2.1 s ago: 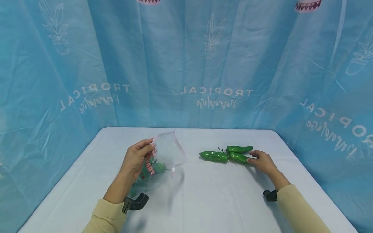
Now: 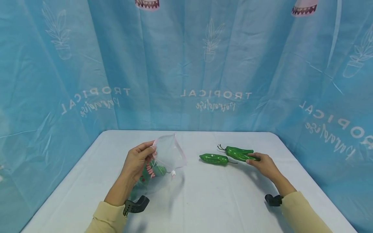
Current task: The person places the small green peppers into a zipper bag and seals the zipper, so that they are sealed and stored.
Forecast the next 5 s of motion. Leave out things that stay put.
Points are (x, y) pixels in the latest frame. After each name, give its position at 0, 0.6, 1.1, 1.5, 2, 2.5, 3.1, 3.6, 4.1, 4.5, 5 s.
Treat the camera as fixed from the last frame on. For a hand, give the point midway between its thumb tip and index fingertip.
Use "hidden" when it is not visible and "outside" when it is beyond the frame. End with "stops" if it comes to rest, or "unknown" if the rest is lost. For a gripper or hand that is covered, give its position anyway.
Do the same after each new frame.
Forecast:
small green pepper: (241, 155) (232, 152) (223, 151) (214, 150) (206, 151) (198, 151) (190, 153) (185, 154) (181, 153) (179, 153) (176, 155)
right hand: (242, 157) (234, 153) (226, 152) (218, 151) (209, 151) (201, 152) (193, 153) (188, 153) (184, 152) (181, 152) (178, 153)

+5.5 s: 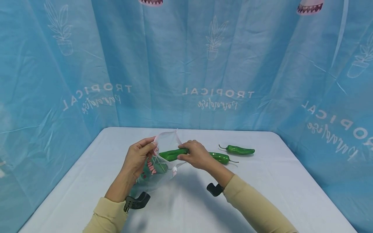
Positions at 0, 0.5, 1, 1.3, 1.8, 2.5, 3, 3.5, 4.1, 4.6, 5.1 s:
right hand: (174, 152) (174, 151) (191, 148) (200, 148) (213, 149) (222, 152) (221, 155) (220, 158) (222, 158) (221, 155) (217, 154)

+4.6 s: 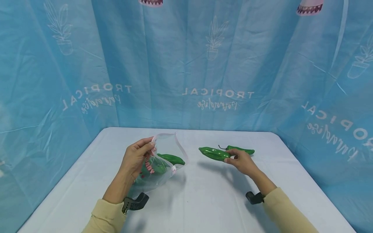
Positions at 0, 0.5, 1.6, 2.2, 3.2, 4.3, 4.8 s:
small green pepper: (214, 154) (211, 152) (191, 152) (179, 153) (171, 157) (158, 168) (159, 169)
right hand: (220, 155) (217, 154) (199, 152) (188, 152) (176, 155) (173, 154) (184, 149)

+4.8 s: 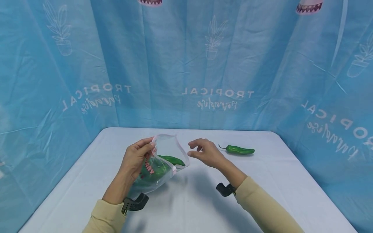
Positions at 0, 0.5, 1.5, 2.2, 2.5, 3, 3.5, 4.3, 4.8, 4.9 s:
small green pepper: (240, 150) (240, 150) (240, 150) (239, 150) (239, 150) (239, 149) (239, 149) (234, 149) (228, 148) (226, 148)
right hand: (184, 149) (200, 148) (226, 147) (236, 146) (237, 146) (239, 150) (240, 152) (235, 149) (230, 149) (228, 149)

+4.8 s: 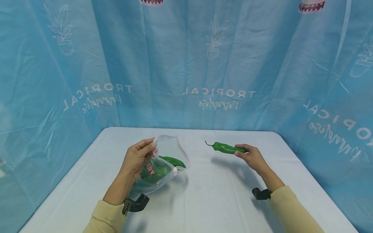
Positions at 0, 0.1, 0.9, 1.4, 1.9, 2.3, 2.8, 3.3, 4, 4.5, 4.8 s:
small green pepper: (228, 149) (227, 149) (214, 149) (203, 151) (193, 153) (184, 155) (178, 157) (174, 159) (165, 166) stops
right hand: (230, 149) (229, 149) (217, 149) (207, 151) (196, 152) (188, 153) (181, 156) (175, 156) (180, 152) (189, 155) (192, 157)

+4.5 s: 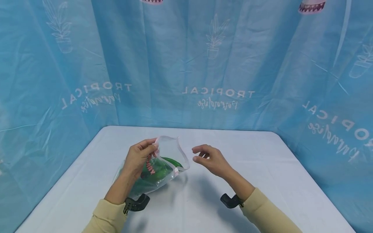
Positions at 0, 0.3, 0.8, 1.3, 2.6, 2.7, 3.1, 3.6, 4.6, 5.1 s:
clear zipper bag: (154, 169) (152, 170) (151, 171) (149, 172) (149, 175) stops
left hand: (154, 142) (157, 145) (163, 147) (168, 150) (173, 170) (173, 173) (172, 180) (174, 198) (183, 209) (184, 206)
right hand: (188, 154) (192, 157) (196, 161) (198, 166) (195, 178) (195, 179) (194, 183) (191, 189) (183, 197) (183, 196)

